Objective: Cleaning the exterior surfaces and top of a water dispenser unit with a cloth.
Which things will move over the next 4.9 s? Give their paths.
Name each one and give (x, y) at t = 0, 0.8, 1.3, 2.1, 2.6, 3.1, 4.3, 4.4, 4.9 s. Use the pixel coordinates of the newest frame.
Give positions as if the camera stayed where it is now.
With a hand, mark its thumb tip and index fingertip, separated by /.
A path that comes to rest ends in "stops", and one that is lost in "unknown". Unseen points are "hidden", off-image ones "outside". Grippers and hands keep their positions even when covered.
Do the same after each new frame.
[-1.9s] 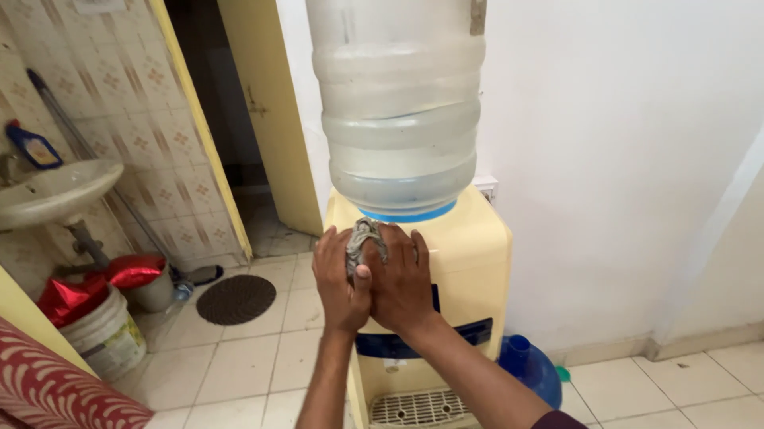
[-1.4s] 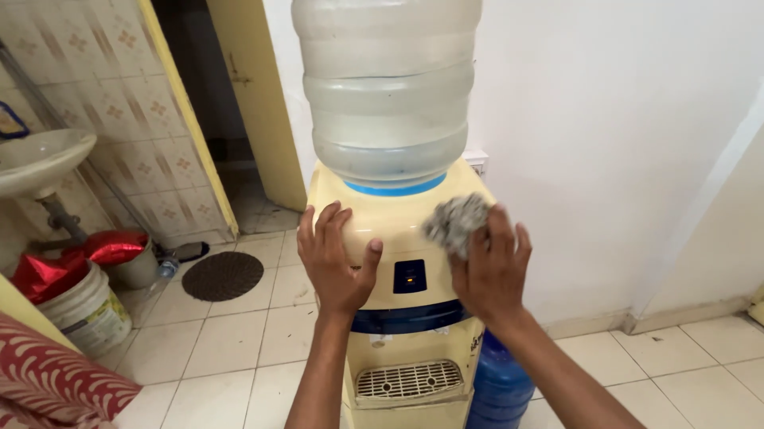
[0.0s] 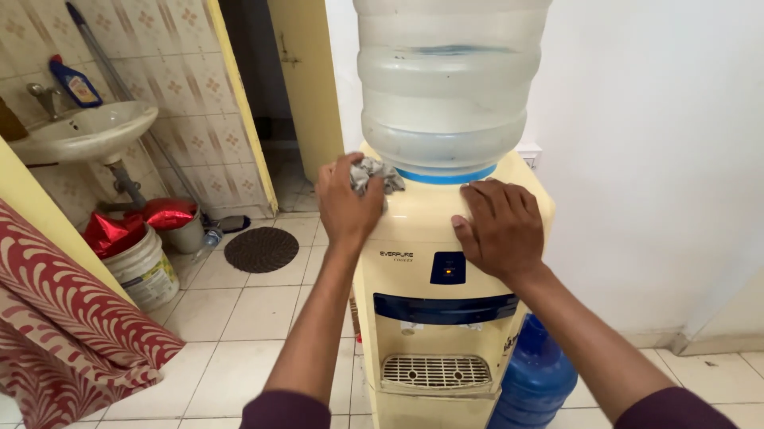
grey cleaning cloth: (374, 178) (399, 192) (477, 236) (461, 207) (469, 192) (405, 221) (433, 218) (456, 215) (502, 167)
left hand: (375, 184)/(357, 157) (414, 203)/(391, 180) (469, 227)/(453, 180) (431, 222)/(404, 189) (439, 230)/(399, 181) (431, 253)/(404, 201) (448, 244)/(432, 187) (470, 246)/(454, 185) (426, 226)/(389, 186)
right hand: (457, 216)/(466, 191) (463, 223)/(468, 194) (457, 241)/(480, 202) (452, 214)/(476, 181) (455, 207)/(472, 180) (456, 202)/(432, 165) (447, 245)/(478, 199) (456, 256)/(475, 207) (514, 162)/(523, 133)

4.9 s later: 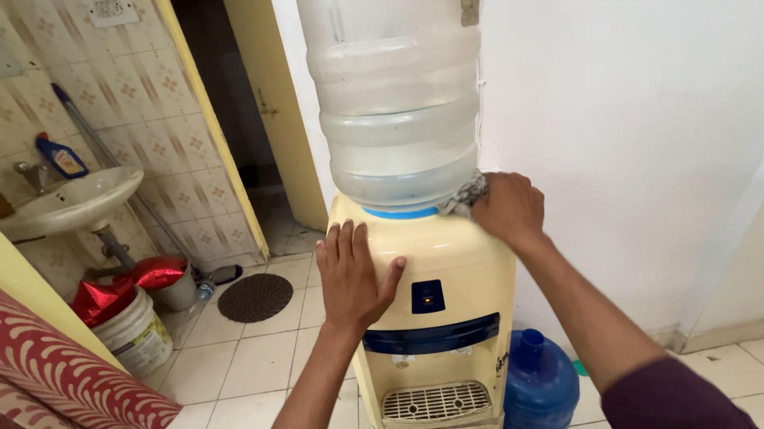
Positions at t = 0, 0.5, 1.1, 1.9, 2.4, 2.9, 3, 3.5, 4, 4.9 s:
grey cleaning cloth: (468, 194) (466, 204) (383, 243) (359, 224) (339, 333) (319, 282) (322, 314) (339, 336) (426, 223) (516, 330)
left hand: (401, 261)/(361, 225) (412, 263)/(359, 228) (385, 280)/(364, 239) (383, 244)/(352, 221) (342, 353)/(318, 334) (343, 298)/(313, 272) (341, 327)/(321, 309) (346, 347)/(336, 338) (477, 258)/(422, 214) (528, 379)/(514, 326)
right hand: (478, 189)/(483, 160) (467, 219)/(479, 188) (391, 272)/(404, 225) (357, 251)/(356, 222) (337, 364)/(322, 331) (319, 308)/(304, 276) (326, 341)/(306, 312) (351, 375)/(326, 344) (441, 262)/(434, 238) (502, 365)/(519, 336)

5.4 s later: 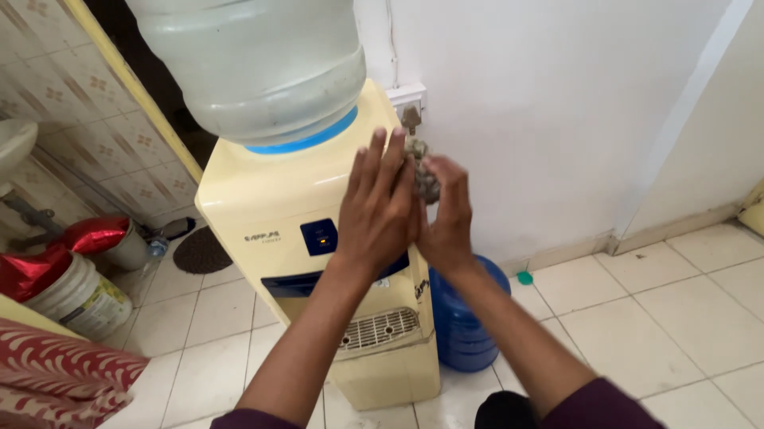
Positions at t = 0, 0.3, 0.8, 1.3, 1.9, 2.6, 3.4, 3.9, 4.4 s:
grey cleaning cloth: (419, 173) (425, 250) (402, 158) (415, 252) (425, 209) (278, 184) (291, 188) (319, 201) (234, 196)
left hand: (408, 198)/(410, 166) (419, 266)/(422, 237) (394, 204)/(393, 173) (400, 278)/(406, 257) (405, 230)/(412, 210) (205, 168)/(231, 152) (260, 222)/(215, 169) (263, 222)/(210, 171) (263, 216)/(225, 172)
right hand: (417, 202)/(422, 175) (419, 274)/(430, 246) (406, 200)/(409, 166) (408, 279)/(422, 251) (419, 235)/(428, 205) (294, 192)/(276, 162) (303, 201)/(297, 170) (344, 211)/(314, 197) (261, 223)/(236, 193)

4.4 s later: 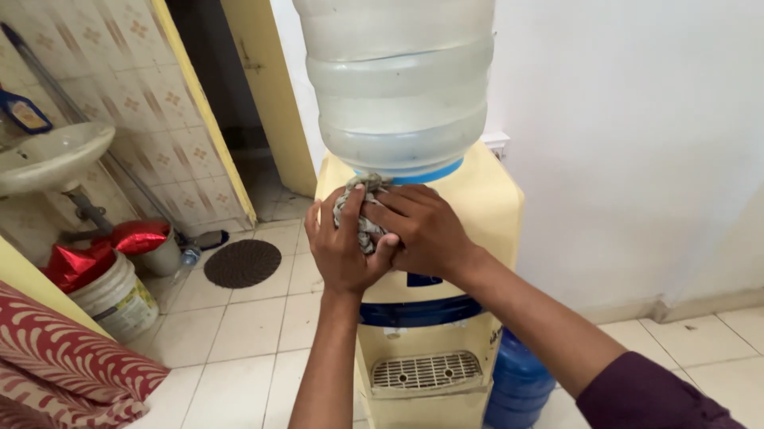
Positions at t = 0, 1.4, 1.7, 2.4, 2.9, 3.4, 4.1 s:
grey cleaning cloth: (363, 212) (385, 230) (353, 218) (340, 196) (340, 220) (455, 205) (461, 183)
left hand: (395, 234)/(356, 188) (363, 222)/(341, 210) (315, 191)/(312, 171) (337, 188)/(321, 165) (359, 259)/(344, 218) (437, 231)/(421, 186) (400, 217)/(372, 193)
right hand: (381, 241)/(368, 210) (425, 211)/(419, 185) (395, 232)/(409, 191) (414, 225)/(409, 198) (412, 251)/(411, 204) (454, 227)/(459, 185) (467, 201)/(484, 159)

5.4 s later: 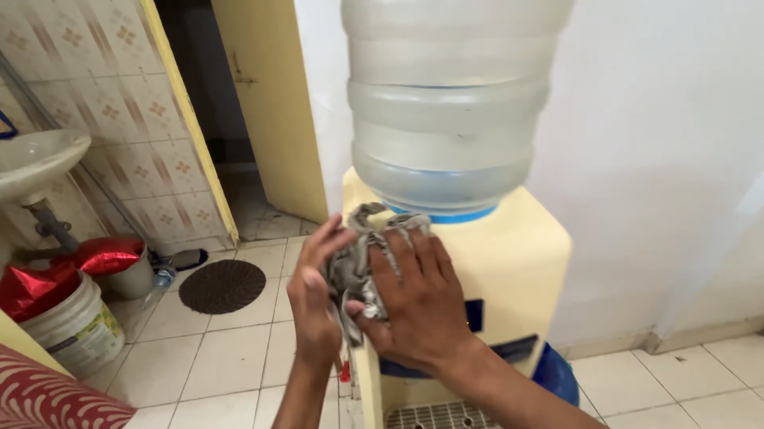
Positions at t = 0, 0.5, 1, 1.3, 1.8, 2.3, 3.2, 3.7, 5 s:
grey cleaning cloth: (368, 262) (302, 154) (339, 226) (331, 218) outside (318, 5) (406, 56) (414, 71) outside
left hand: (288, 272)/(360, 238) (302, 111)/(326, 107) (344, 273)/(338, 259) (321, 239)/(333, 237) outside outside outside outside outside
right hand: (356, 297)/(387, 238) (302, 161)/(305, 127) (325, 212)/(328, 185) (317, 248)/(329, 219) (298, 12)/outside (350, 25)/outside (442, 10)/(439, 6) (422, 58)/(444, 36) outside

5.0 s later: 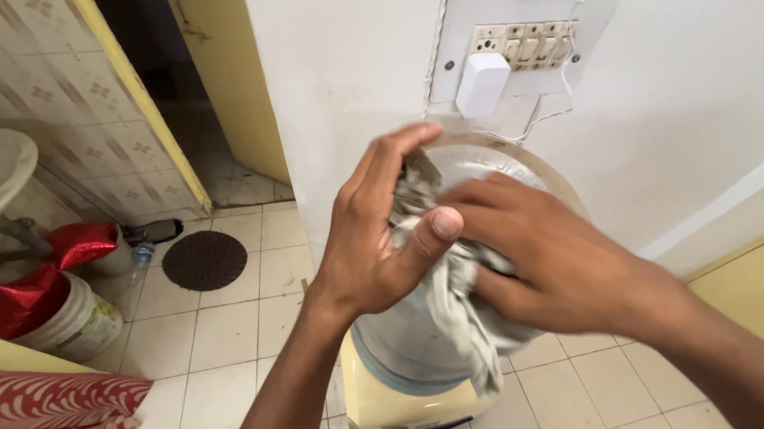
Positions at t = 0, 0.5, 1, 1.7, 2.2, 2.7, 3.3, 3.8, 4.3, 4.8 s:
grey cleaning cloth: (448, 262) (431, 170) (477, 172) (474, 154) (506, 189) (431, 171) (434, 210) (491, 206) (491, 197) (477, 153)
left hand: (445, 216)/(429, 124) (513, 248)/(435, 115) (488, 245)/(431, 119) (480, 248)/(427, 130) (479, 269)/(440, 165) (477, 259)/(432, 127) (462, 113)/(472, 139) (486, 206)/(521, 145) (459, 216)/(488, 175) (463, 160)/(470, 129)
right hand: (473, 262)/(427, 208) (432, 147)/(413, 89) (495, 178)/(473, 134) (502, 155)/(479, 109) (526, 222)/(488, 192) (446, 211)/(428, 175) (464, 225)/(438, 196) (549, 169)/(576, 97) (541, 150)/(527, 115) (491, 147)/(491, 111)

